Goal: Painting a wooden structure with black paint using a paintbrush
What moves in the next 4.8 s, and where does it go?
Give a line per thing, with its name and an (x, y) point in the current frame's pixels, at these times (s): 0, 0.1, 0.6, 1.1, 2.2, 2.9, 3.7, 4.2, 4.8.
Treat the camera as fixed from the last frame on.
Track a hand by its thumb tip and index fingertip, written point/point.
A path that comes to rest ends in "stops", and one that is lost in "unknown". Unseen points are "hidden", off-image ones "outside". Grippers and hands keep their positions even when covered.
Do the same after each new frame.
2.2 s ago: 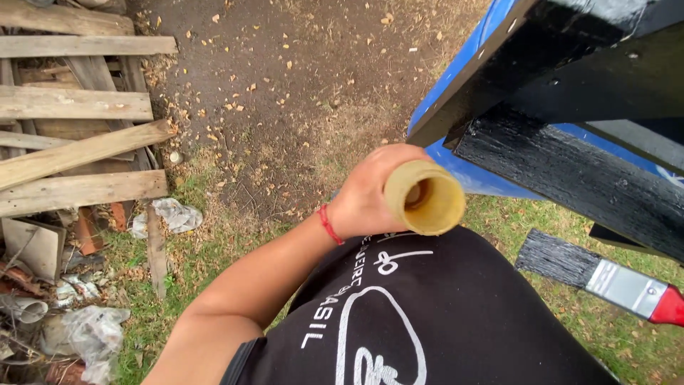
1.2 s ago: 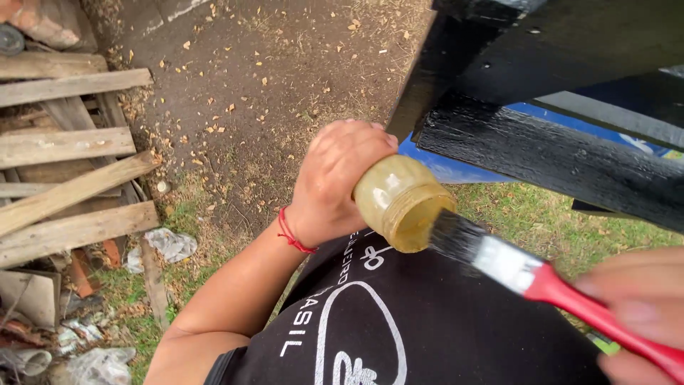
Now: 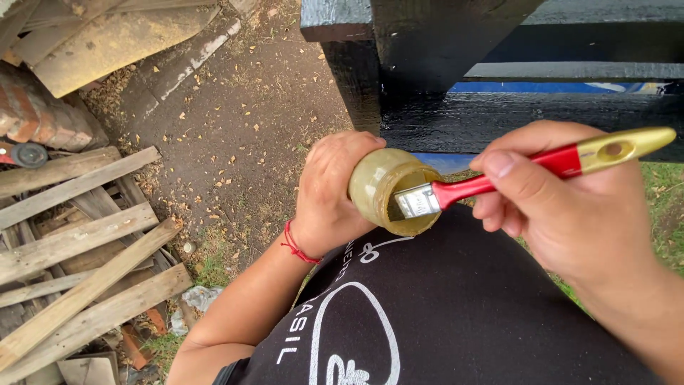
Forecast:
yellowish glass jar: (392, 190) (395, 187) (412, 169) (402, 172) (346, 195) (351, 196) (338, 185) (357, 185) (357, 180)
red-handled paintbrush: (502, 178) (513, 175) (587, 166) (561, 110) (608, 157) (607, 116) (619, 118) outside (572, 143)
left hand: (401, 188)/(383, 148) (401, 186)/(386, 146) (430, 195)/(409, 138) (418, 197)/(410, 151) (358, 221)/(356, 170) (370, 222)/(362, 169) (359, 213)/(348, 163) (379, 214)/(368, 159) (381, 214)/(365, 154)
right hand: (487, 157)/(476, 166) (514, 146)/(504, 163) (653, 160)/(614, 157) (593, 121)/(571, 111) (589, 190)/(568, 174) (589, 128)/(606, 124) (605, 123)/(630, 122) outside (560, 156)/(568, 154)

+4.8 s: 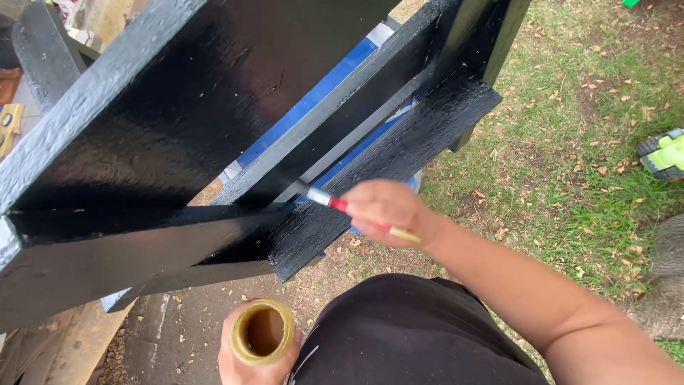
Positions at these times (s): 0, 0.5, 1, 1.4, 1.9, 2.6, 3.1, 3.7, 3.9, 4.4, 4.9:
yellowish glass jar: (263, 330) (270, 325) (273, 321) (276, 320) (285, 317) (284, 316) (285, 314) (288, 339) (280, 349) (267, 367) (270, 364)
red-handled paintbrush: (347, 207) (448, 96) (413, 122) (439, 104) (462, 96) (414, 118) (388, 149) (396, 139) (362, 174) (315, 212) (310, 220)
left hand: (302, 339)/(257, 305) (309, 331)/(265, 298) (314, 329)/(266, 293) (318, 327)/(269, 292) (328, 324)/(282, 288) (327, 322)/(282, 285) (330, 323)/(284, 282) (323, 340)/(285, 305) (316, 349)/(275, 316) (304, 361)/(257, 333) (304, 363)/(259, 332)
right hand: (352, 217)/(348, 218) (439, 109)/(432, 101) (405, 141)/(398, 140) (432, 121)/(421, 117) (459, 114)/(446, 120) (408, 132)/(399, 131) (385, 169)/(381, 172) (398, 161)/(390, 156) (370, 194)/(360, 190) (324, 228)/(315, 228) (319, 235)/(313, 235)

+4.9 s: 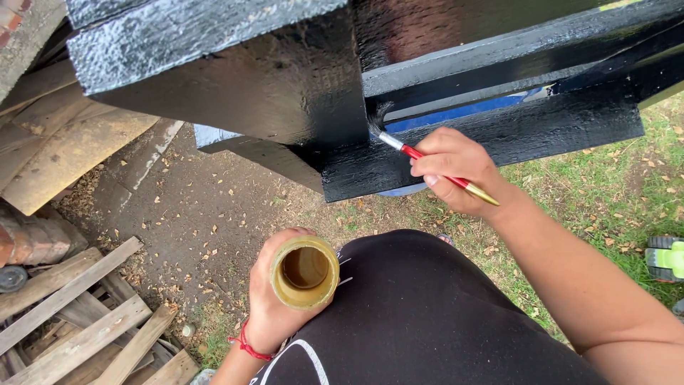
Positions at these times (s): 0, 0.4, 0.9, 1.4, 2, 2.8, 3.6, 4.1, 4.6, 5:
yellowish glass jar: (305, 272) (299, 276) (306, 269) (285, 270) (258, 273) (239, 270) (213, 271) (219, 272) (272, 279) (317, 285)
red-handled paintbrush: (421, 157) (442, 181) (427, 149) (393, 175) (411, 158) (399, 168) (450, 198) (420, 214) (498, 125) (578, 120)
left hand: (335, 285)/(306, 238) (331, 285)/(301, 241) (336, 287)/(307, 234) (317, 288)/(292, 235) (297, 286)/(270, 238) (278, 290)/(259, 233) (253, 298)/(234, 236) (252, 303)/(241, 243) (309, 304)/(294, 244) (350, 311)/(333, 249)
right hand: (427, 177)/(411, 173) (440, 195)/(433, 197) (419, 155)/(419, 156) (385, 190)/(390, 198) (405, 172)/(396, 170) (393, 179)/(386, 186) (428, 220)/(434, 209) (405, 237)/(407, 237) (497, 138)/(486, 135) (569, 147)/(573, 122)

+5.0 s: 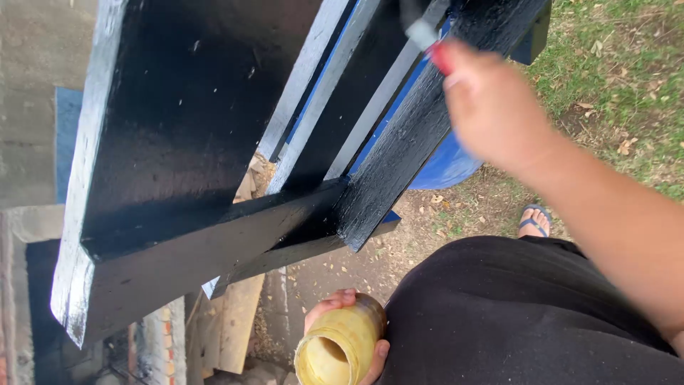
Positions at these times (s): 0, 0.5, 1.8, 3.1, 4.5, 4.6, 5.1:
yellowish glass jar: (340, 341) (314, 342) (295, 350) (291, 350) (289, 352) (290, 351) (292, 343)
red-handled paintbrush: (440, 58) (372, 166) (471, 39) (393, 135) (364, 183) (371, 191) (378, 184)
left hand: (382, 346)/(338, 304) (351, 356)/(316, 311) (329, 365)/(299, 319) (325, 365)/(296, 321) (322, 366)/(295, 321) (323, 365)/(295, 321) (325, 357)/(295, 315)
right hand: (454, 82)/(442, 60) (375, 171)/(376, 187) (476, 56)/(459, 63) (400, 151)/(389, 153) (381, 193)/(372, 180) (390, 204)/(384, 196) (394, 196)/(400, 207)

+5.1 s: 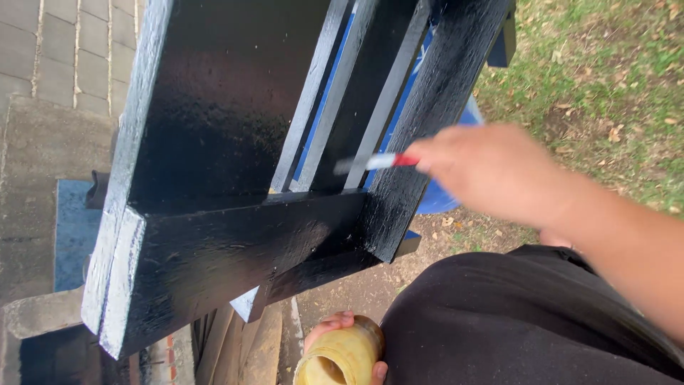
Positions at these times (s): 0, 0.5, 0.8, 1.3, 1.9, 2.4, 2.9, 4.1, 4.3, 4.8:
yellowish glass jar: (340, 356) (347, 334) (351, 324) (347, 320) (348, 322) (351, 325) (352, 328) (346, 331) stops
red-handled paintbrush: (402, 160) (432, 36) outside (411, 68) (399, 41) (393, 77) (449, 32) (432, 38) (424, 11) (407, 151)
left hand: (382, 364)/(337, 324) (330, 344)/(342, 319) (347, 334)/(341, 315) (343, 327)/(339, 309) (349, 334)/(338, 313) (357, 333)/(341, 315) (351, 339)/(340, 317) (344, 344)/(337, 322) (351, 345)/(337, 319) (337, 338)/(337, 317)
right hand: (421, 166)/(428, 180) (447, 48)/(453, 69) outside/(485, 10) (427, 85)/(411, 70) (402, 72)/(398, 22) (407, 106)/(392, 66) (455, 55)/(435, 30) (445, 43)/(427, 35) (438, 22)/(419, 6) (428, 162)/(395, 151)

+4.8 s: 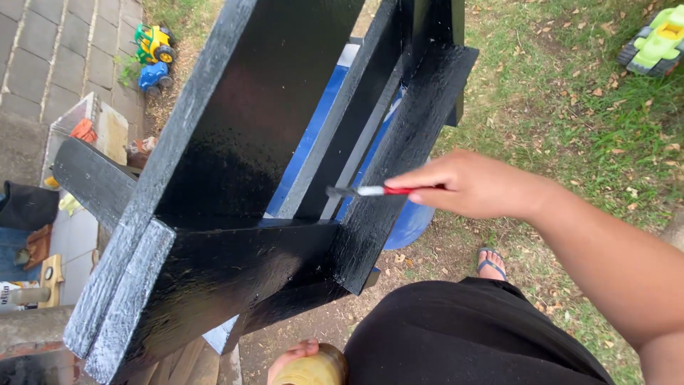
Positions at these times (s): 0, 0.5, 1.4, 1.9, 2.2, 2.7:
red-handled paintbrush: (393, 190) (431, 71) (386, 155) (437, 13) (416, 36) (428, 84)
left hand: (305, 379)/(304, 355) (312, 380)/(310, 356) outside/(309, 357) stops
right hand: (412, 202)/(382, 189) (442, 87)/(430, 63) (421, 154)/(388, 156) (462, 15)/(482, 4) (444, 54)/(439, 40) (435, 102)/(426, 80)

